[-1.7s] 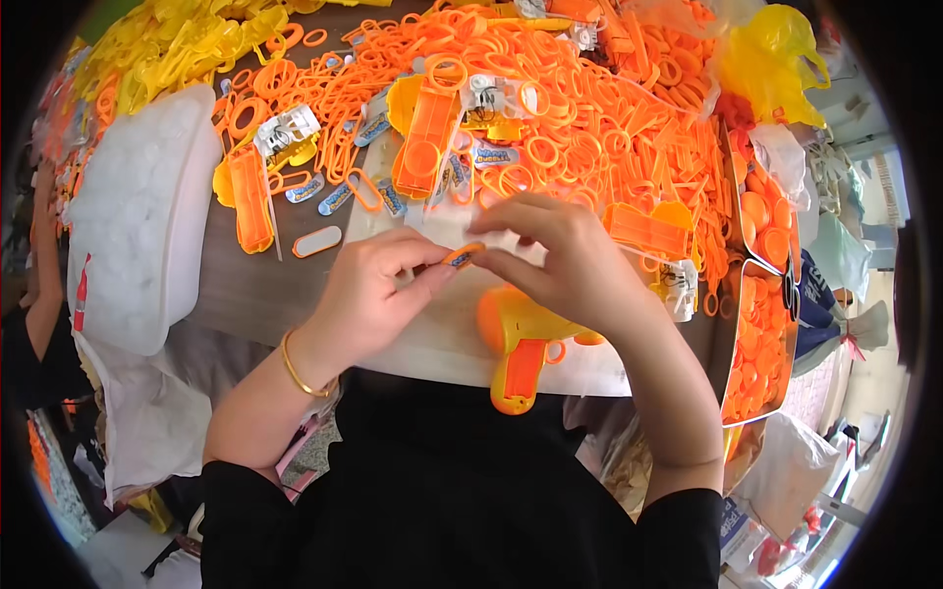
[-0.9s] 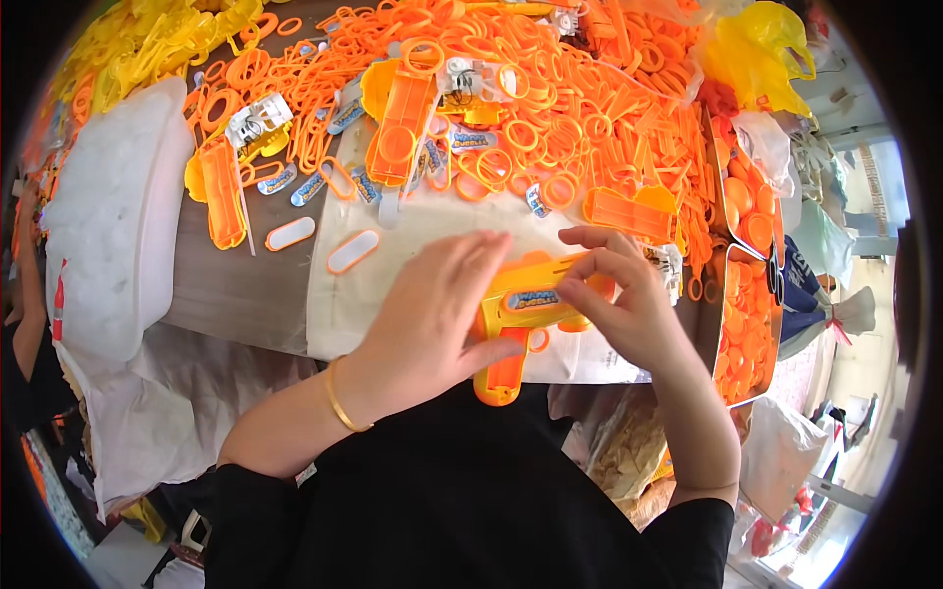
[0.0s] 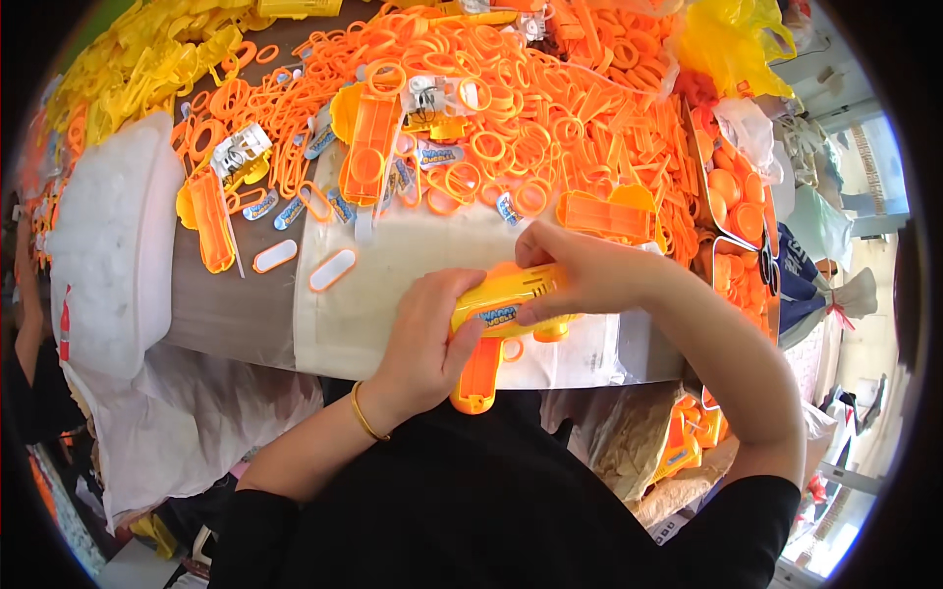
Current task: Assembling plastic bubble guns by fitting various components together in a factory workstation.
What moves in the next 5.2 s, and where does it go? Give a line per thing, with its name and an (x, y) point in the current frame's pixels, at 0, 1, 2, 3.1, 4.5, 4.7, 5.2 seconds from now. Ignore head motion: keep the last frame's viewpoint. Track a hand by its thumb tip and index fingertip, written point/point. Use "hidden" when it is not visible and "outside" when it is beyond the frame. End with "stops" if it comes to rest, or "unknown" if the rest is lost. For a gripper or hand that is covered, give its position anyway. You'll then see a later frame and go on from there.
bubble gun body with motor and orange grip: (616, 215) (616, 215) (442, 296) (432, 312) stops
small clear plastic cup: hidden hidden hidden (400, 263) (472, 298) (494, 295) (494, 371)
left hand: (482, 325)/(475, 280) (543, 323)/(563, 288) (432, 319)/(449, 269) (384, 268)/(405, 223) (463, 305)/(472, 286) (491, 311)/(494, 290) (492, 403)/(491, 399)
right hand: (523, 322)/(525, 272) (621, 288)/(676, 233) (475, 345)/(457, 339) (446, 279)/(450, 271) (464, 332)/(483, 279) (479, 329)/(503, 273) (532, 299)/(534, 292)

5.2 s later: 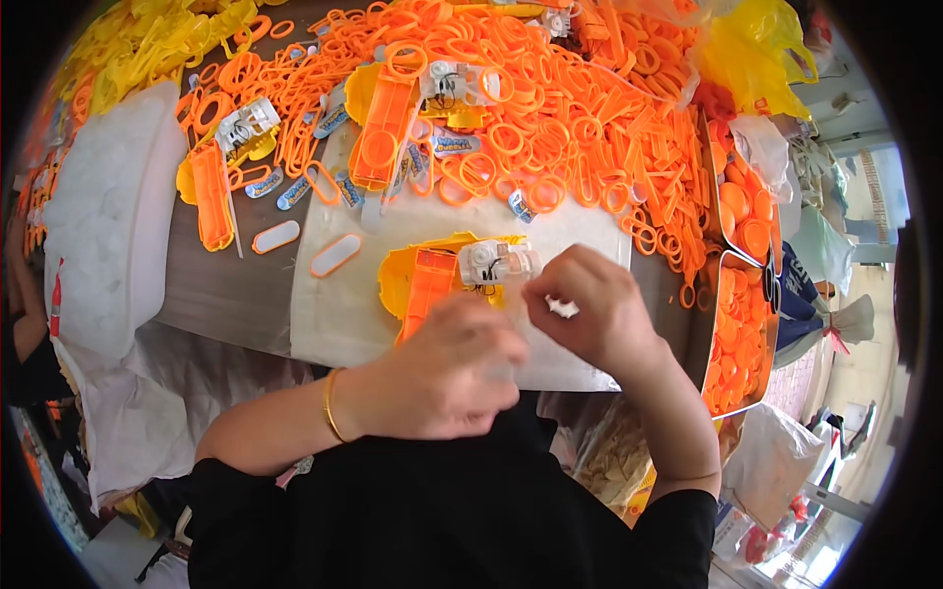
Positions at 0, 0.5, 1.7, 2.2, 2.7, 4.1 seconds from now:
bubble gun body with motor and orange grip: (439, 275) (457, 286) (459, 282) (457, 278) (448, 265) (406, 262)
small clear plastic cup: (494, 371) (499, 307) (500, 305) (495, 306) (489, 290) hidden
left hand: (489, 403)/(489, 399) (481, 317)/(505, 252) (478, 313)/(499, 248) (476, 335)/(487, 272) (448, 311)/(463, 284) outside
right hand: (536, 298)/(539, 292) (522, 333)/(513, 326) (518, 321)/(527, 308) (556, 292)/(561, 279) (509, 324)/(508, 328) (491, 91)/(502, 37)

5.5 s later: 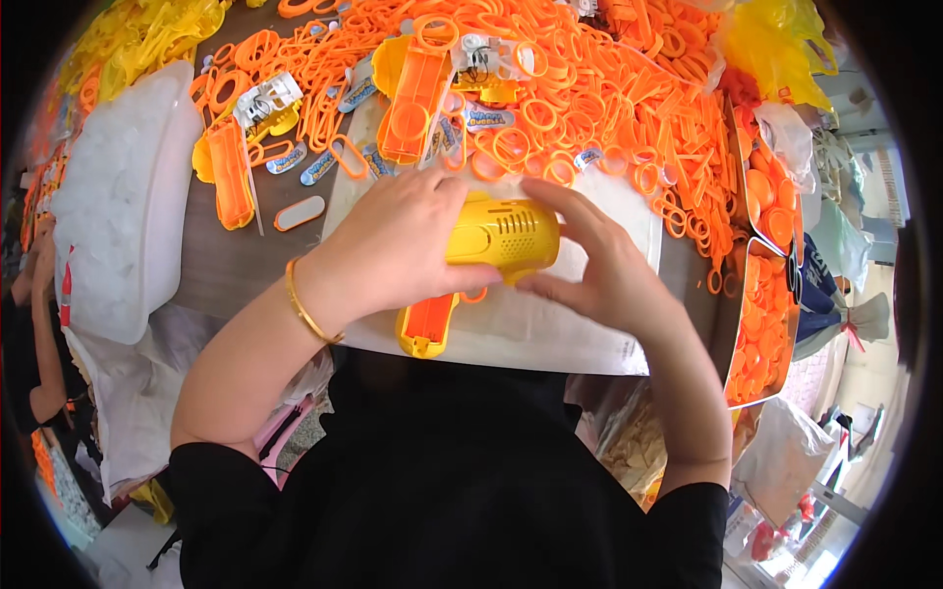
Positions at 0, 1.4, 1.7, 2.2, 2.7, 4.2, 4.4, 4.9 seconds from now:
bubble gun body with motor and orange grip: (446, 280) (427, 249) (422, 301) (523, 325) (463, 274) (438, 249) (401, 245) (409, 276)
yellow gun shell half: (494, 236) (388, 226) (376, 309) (524, 318) (415, 279) (421, 233) (390, 226) (396, 260)
left hand: (483, 278)/(460, 201) (435, 318)/(406, 188) (404, 403)/(441, 248) (499, 340)/(491, 258) (408, 369)/(424, 243) (421, 243)/(420, 140) (381, 222)/(379, 144) (388, 271)/(377, 158)
right hand: (524, 266)/(528, 193) (497, 380)/(512, 276) (488, 438)/(473, 322) (526, 366)/(551, 259) (482, 412)/(498, 267) (660, 50)/(666, 26) (654, 66)/(657, 43) (654, 96)/(650, 71)

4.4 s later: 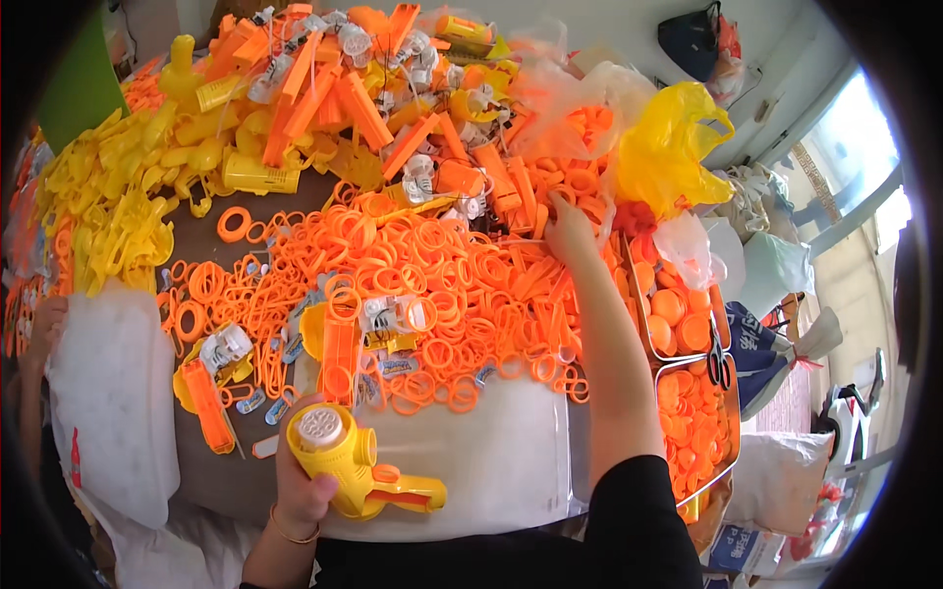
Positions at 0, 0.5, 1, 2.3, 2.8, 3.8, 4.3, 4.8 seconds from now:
bubble gun body with motor and orange grip: (351, 471) (359, 497) (421, 517) (420, 528) (445, 570) (398, 546) (389, 557) (399, 568)
yellow gun shell half: (339, 468) (348, 495) (411, 506) (413, 516) (457, 573) (380, 534) (369, 548) (386, 553)
wide orange nozzle ring: hidden (567, 289) (523, 438) (440, 482) (481, 567) (397, 503) (381, 514) (407, 523)
left hand: (332, 477)/(318, 394) (344, 510)/(319, 412) (445, 524)/(423, 455) (449, 527)/(418, 449) (466, 581)/(461, 540) (427, 561)/(392, 473) (413, 570)/(383, 479) (434, 579)/(410, 496)
right hand: (550, 221)/(551, 193) (541, 284)/(536, 260) (509, 470)/(510, 410) (453, 540)/(467, 464) (457, 523)/(420, 517) outside outside outside/(443, 572)

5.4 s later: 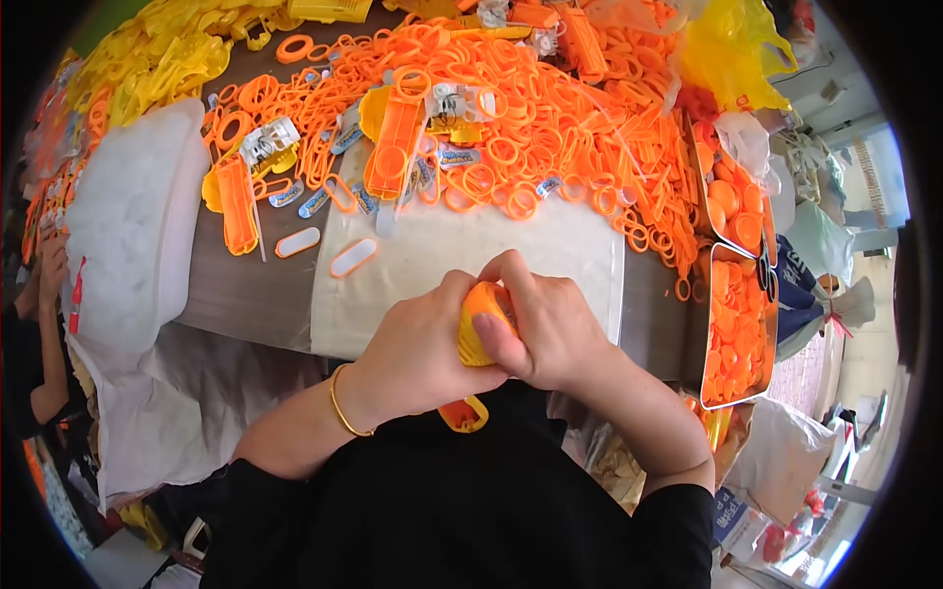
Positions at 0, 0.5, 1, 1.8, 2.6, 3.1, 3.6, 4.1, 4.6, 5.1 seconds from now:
bubble gun body with motor and orange grip: (474, 353) (479, 372) (421, 333) (410, 334) (434, 338) (422, 337) (494, 328) (499, 318) (508, 303) (485, 308)
yellow gun shell half: (471, 339) (462, 355) (407, 318) (396, 311) (422, 325) (401, 325) (464, 312) (466, 298) (447, 284) (439, 286)
wide orange nozzle ring: (494, 305) (475, 292) (420, 263) (407, 253) (432, 277) (368, 263) (429, 282) (444, 270) (433, 262) (427, 264)
small orange collar ring: hidden (561, 211) (531, 266) (505, 342) (472, 320) (409, 280) (428, 274) (448, 267) (469, 260) (466, 266)
orange handle end cap: hidden hidden hidden hidden hidden hidden hidden (738, 283) (585, 301) (558, 337)
left hand: (497, 373)/(477, 298) (494, 358)/(467, 259) (454, 335)/(419, 236) (438, 322)/(405, 226) (474, 368)/(432, 255) (410, 303)/(369, 250) (524, 370)/(533, 307) (538, 361)/(536, 304) (564, 354)/(574, 274) (559, 355)/(572, 291)
right hand: (471, 324)/(490, 280) (561, 230)/(563, 210) (537, 254)/(540, 223) (516, 337)/(517, 326) (472, 326)/(448, 261) (535, 305)/(516, 265) (699, 306)/(700, 294) (726, 274)/(728, 266) (591, 309)/(600, 282) (568, 239)/(510, 231)

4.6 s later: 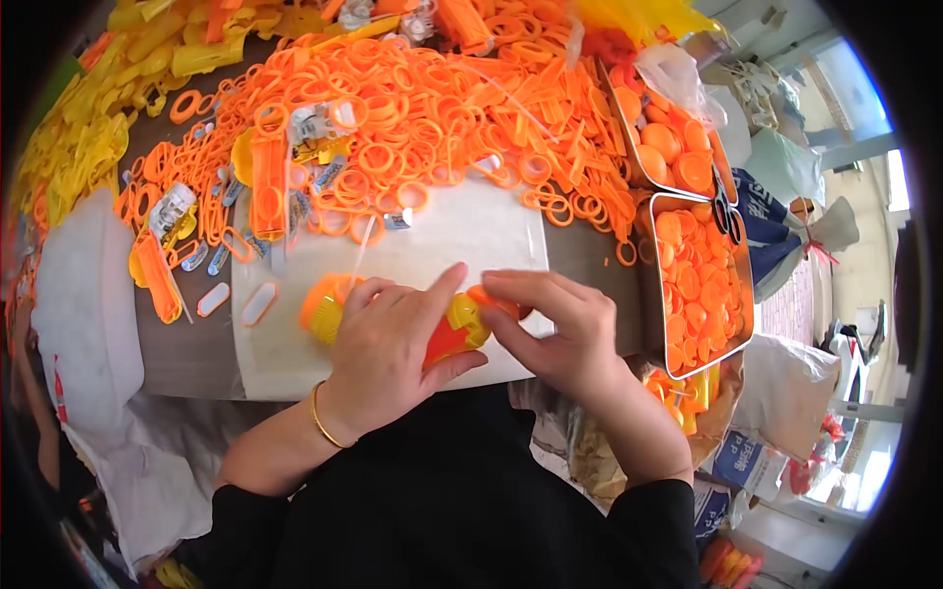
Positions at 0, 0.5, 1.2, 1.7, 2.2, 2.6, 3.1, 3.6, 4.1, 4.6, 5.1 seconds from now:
bubble gun body with motor and orange grip: (405, 324) (383, 334) (402, 323) (404, 336) (416, 367) (401, 345) (394, 341) (393, 354) (395, 362) (393, 340) (349, 355)
yellow gun shell half: (336, 320) (332, 322) (380, 354) (398, 348) (413, 372) (397, 326) (389, 329) (390, 341) (395, 350) (383, 333) (339, 350)
wide orange nozzle ring: (317, 300) (316, 303) hidden hidden hidden hidden hidden hidden hidden (331, 350) (303, 364)
small orange collar ring: (354, 289) (355, 295) hidden hidden hidden (344, 383) hidden hidden hidden (366, 380) (331, 389)
orange handle end cap: (497, 302) (461, 354) (482, 279) (469, 327) (458, 370) (450, 398) (451, 393) (439, 409) (432, 416) (458, 394) (412, 396)
round orange rear cap: hidden hidden (657, 154) (442, 316) (441, 314) (440, 314) (438, 309) (438, 324) (441, 333) hidden hidden
orange sight piece: hidden hidden hidden hidden hidden hidden (455, 253) (402, 279) (394, 313) (373, 295) hidden
oval orange plate with blue label: (259, 303) (259, 303) (259, 303) (259, 303) (259, 303) (259, 303) (259, 303) (259, 303) (259, 303) (262, 301) (299, 332)
left hand: (483, 364)/(471, 278) (478, 366)/(468, 299) (420, 398)/(380, 283) (447, 372)/(415, 276) (446, 384)/(445, 308) (424, 353)/(427, 279) (388, 372)/(359, 285) (392, 380)/(351, 302) (393, 381)/(356, 291) (298, 351)/(285, 301) (274, 350)/(283, 343)
right hand: (508, 308)/(507, 278) (436, 250)/(394, 246) (653, 166)/(649, 145) (439, 356)/(423, 261) (351, 330)/(331, 233) (532, 160)/(545, 146) (473, 253)/(464, 234) (410, 290)/(399, 277) (377, 322)/(384, 307) (413, 364)/(378, 282) (312, 333)/(311, 318)

